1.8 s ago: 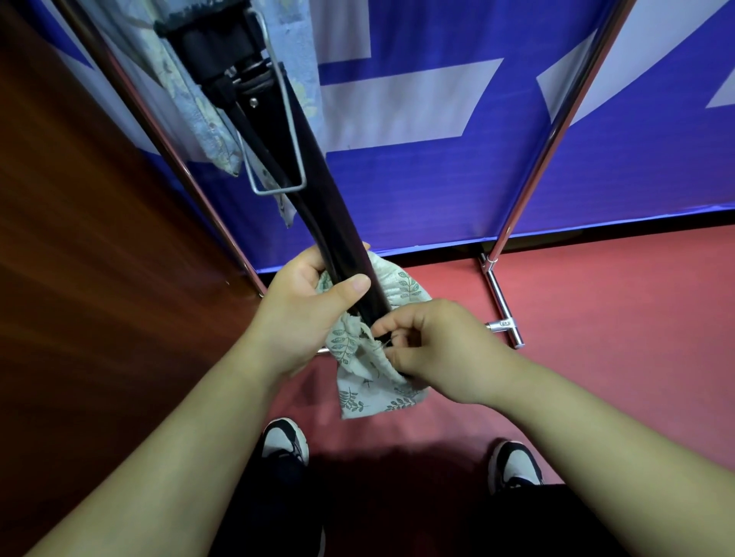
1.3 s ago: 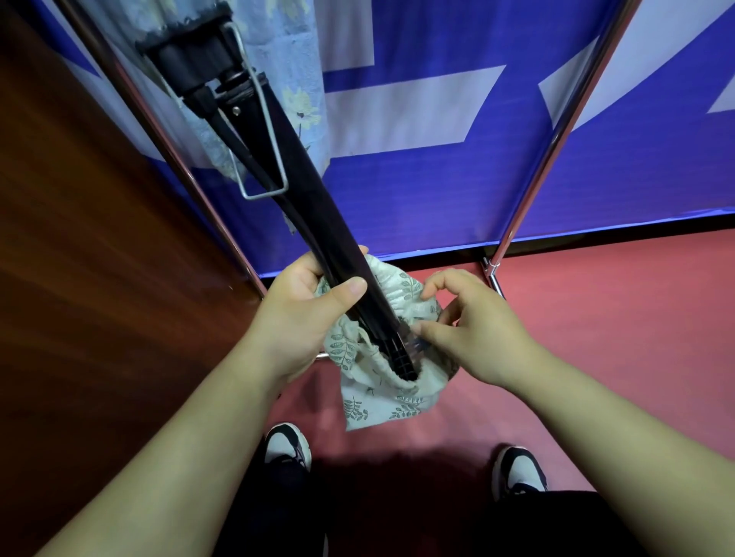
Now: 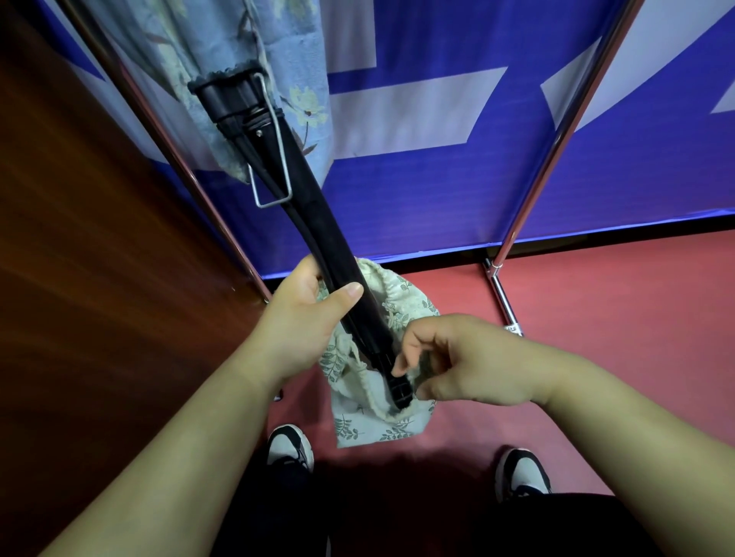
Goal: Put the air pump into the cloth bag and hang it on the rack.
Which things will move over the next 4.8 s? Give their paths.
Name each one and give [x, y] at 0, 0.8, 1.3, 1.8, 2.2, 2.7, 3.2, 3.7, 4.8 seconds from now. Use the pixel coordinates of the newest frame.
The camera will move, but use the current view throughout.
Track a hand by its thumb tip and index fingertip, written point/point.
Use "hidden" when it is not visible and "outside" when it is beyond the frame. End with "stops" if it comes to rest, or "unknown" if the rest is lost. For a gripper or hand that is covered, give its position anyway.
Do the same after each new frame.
black air pump with silver wire footrest: [319, 230] [315, 224] [336, 213] [341, 212] [351, 223] [329, 216] [328, 213] [321, 214] [324, 229]
leaf-print drawstring bag: [377, 379] [375, 374] [393, 369] [396, 373] [402, 372] [404, 373] [393, 373] [392, 365] [392, 366]
left hand: [357, 284]/[358, 266] [357, 290]/[361, 264] [373, 299]/[382, 272] [372, 289]/[380, 275] [368, 291]/[374, 272] [362, 278]/[364, 264] [358, 276]/[359, 265] [354, 273]/[353, 262] [354, 272]/[351, 265]
right hand: [424, 396]/[417, 374] [424, 358]/[439, 349] [423, 312]/[444, 297] [430, 301]/[435, 289] [451, 310]/[436, 294] [433, 279]/[431, 280] [425, 317]/[421, 317] [437, 290]/[435, 280] [440, 271]/[434, 257]

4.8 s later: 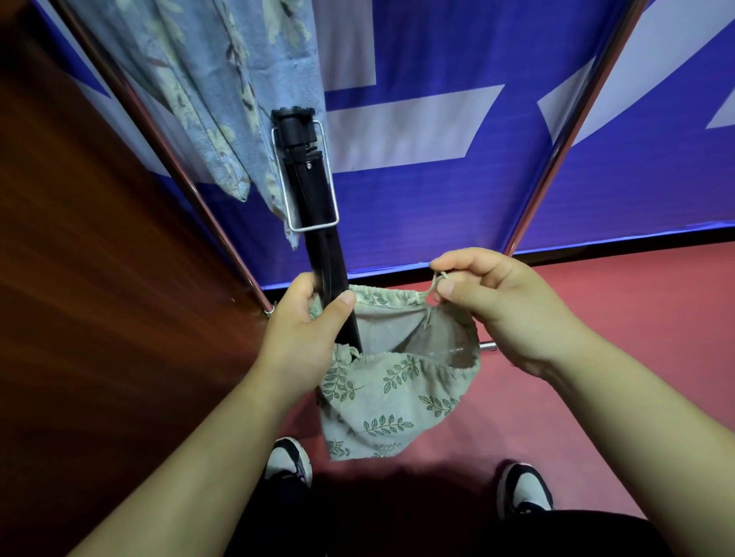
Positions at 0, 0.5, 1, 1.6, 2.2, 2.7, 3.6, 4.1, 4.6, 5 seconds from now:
black air pump with silver wire footrest: [323, 243] [331, 260] [328, 260] [385, 299] [391, 298] [364, 323] [358, 381] [332, 376] [333, 362] [322, 355]
leaf-print drawstring bag: [390, 381] [376, 414] [390, 396] [423, 387] [414, 404] [441, 364] [443, 377] [380, 339] [411, 365] [413, 363]
left hand: [353, 287]/[349, 280] [359, 293]/[354, 289] [359, 300]/[351, 281] [378, 312]/[375, 266] [370, 300]/[393, 288] [362, 309]/[378, 276] [405, 326]/[402, 335] [367, 287]/[368, 307] [347, 264]/[354, 279] [332, 242]/[340, 252]
right hand: [439, 286]/[432, 272] [364, 378]/[381, 354] [388, 331]/[398, 321] [401, 314]/[404, 287] [396, 302]/[397, 268] [414, 305]/[399, 285] [408, 307]/[414, 292] [393, 334]/[394, 281] [368, 320]/[386, 291] [369, 308]/[383, 278]

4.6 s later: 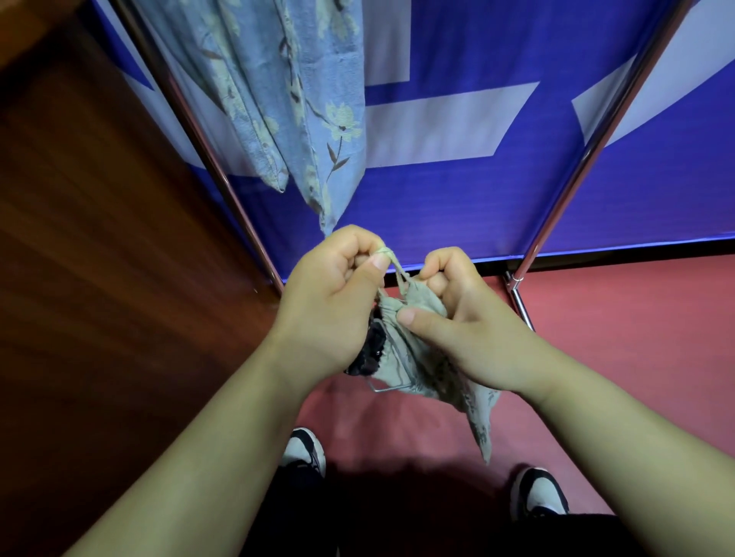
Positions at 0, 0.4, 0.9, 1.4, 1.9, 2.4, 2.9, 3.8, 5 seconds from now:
black air pump with silver wire footrest: [370, 348] [368, 334] [360, 190] outside outside outside outside stops
leaf-print drawstring bag: [431, 362] [433, 360] [432, 267] [460, 41] [415, 11] [429, 49] stops
left hand: [381, 255]/[388, 270] [369, 233]/[378, 242] outside unknown
right hand: [400, 311]/[417, 284] [404, 298]/[418, 270] outside unknown

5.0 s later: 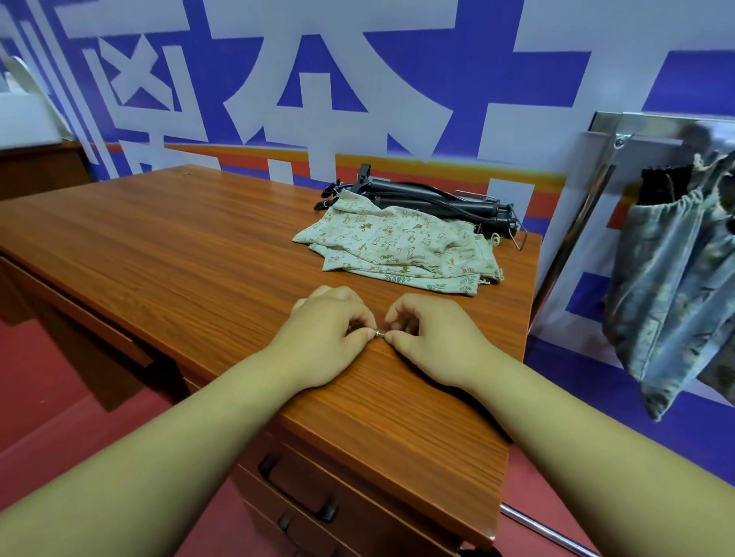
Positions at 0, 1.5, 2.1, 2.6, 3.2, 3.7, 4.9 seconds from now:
black air pump with white logo: [434, 198] [424, 194] [436, 197] [427, 184] [468, 193] [543, 220] [640, 176]
animal-print drawstring bag: [396, 239] [396, 239] [396, 239] [396, 239] [396, 239] [396, 239] [449, 199]
small metal inflation needle: [379, 334] hidden hidden [455, 176] [503, 193] [601, 211] hidden
left hand: [375, 327]/[379, 330] [420, 249]/[418, 243] [417, 247]/[409, 245] [414, 240]/[411, 236] [437, 239]/[437, 228] [491, 242]/[483, 234] [486, 73]/[506, 55]
right hand: [386, 335]/[385, 325] [455, 212]/[470, 205] [458, 206]/[474, 200] [442, 195]/[466, 195] [484, 214]/[515, 217] [564, 239]/[612, 241] [666, 211]/[717, 226]

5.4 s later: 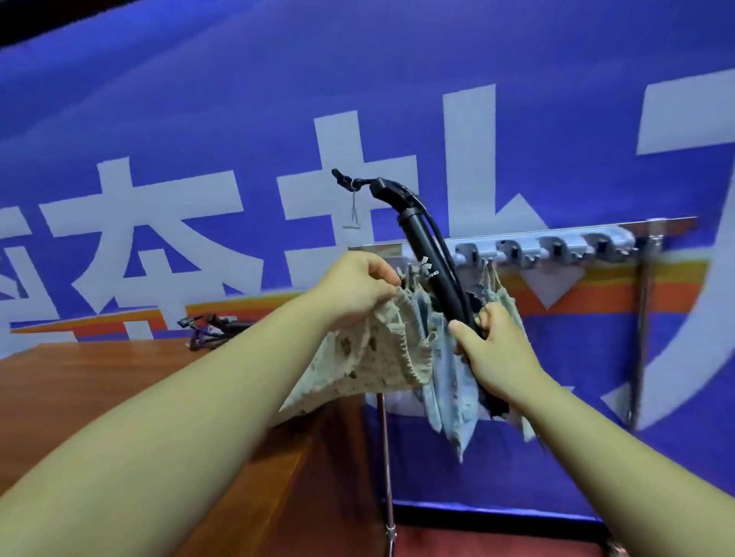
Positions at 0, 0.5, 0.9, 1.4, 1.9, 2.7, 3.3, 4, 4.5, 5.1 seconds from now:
black air pump with white logo: [450, 296] [626, 421] [612, 497] [597, 517] [613, 516] outside outside outside outside [560, 504]
animal-print drawstring bag: [362, 356] [553, 513] [532, 548] outside outside outside outside outside outside outside
small metal inflation needle: hidden [643, 386] [610, 461] [607, 488] [620, 484] [588, 536] [584, 544] hidden hidden [550, 516]
left hand: [389, 292]/[392, 291] [517, 438]/[537, 440] [499, 513]/[520, 515] [490, 536]/[495, 511] [479, 531]/[488, 511] [455, 528]/[456, 495] [462, 540]/[458, 498] [492, 543]/[484, 511] outside/[529, 539] outside/[522, 547]
right hand: [453, 321]/[484, 331] [611, 425]/[649, 417] [607, 504]/[620, 487] [584, 516]/[614, 515] [590, 508]/[633, 513] outside outside outside outside [541, 534]/[566, 536]

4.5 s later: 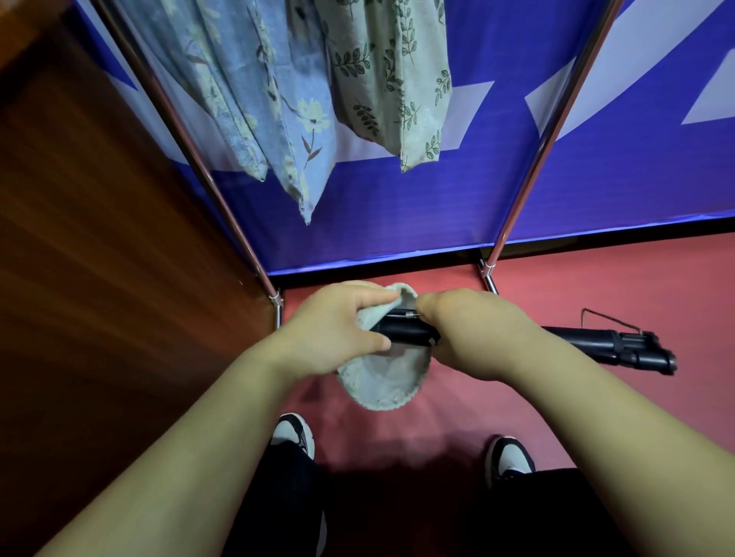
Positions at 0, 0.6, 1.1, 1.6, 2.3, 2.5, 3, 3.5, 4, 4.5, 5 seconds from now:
black air pump with white logo: [517, 339] [446, 247] [439, 199] [387, 166] [362, 149] [365, 165] [381, 267] [386, 268] [426, 271] [406, 275] [407, 282]
animal-print drawstring bag: [382, 365] [364, 366] [389, 373] [376, 345] [391, 331] [401, 329] [405, 369] [401, 374] [414, 369] [391, 371] [399, 399]
small metal inflation needle: hidden [429, 269] [451, 227] [394, 313] hidden hidden hidden hidden hidden hidden hidden
left hand: [385, 344]/[399, 295] [382, 322]/[390, 306] [406, 315]/[412, 287] [383, 284]/[381, 256] [375, 283]/[372, 253] [378, 289]/[376, 254] [394, 296]/[389, 260] [396, 294]/[397, 258] [392, 294]/[393, 265] [372, 263]/[385, 253] [411, 295]/[410, 254]
right hand: [434, 331]/[422, 323] [412, 295]/[448, 294] [413, 259]/[459, 264] [404, 313]/[426, 327] [434, 289]/[427, 286] [436, 271]/[434, 261] [427, 250]/[426, 228] [414, 234]/[444, 156] [450, 198]/[443, 170] [442, 216]/[443, 176] [430, 216]/[431, 180]

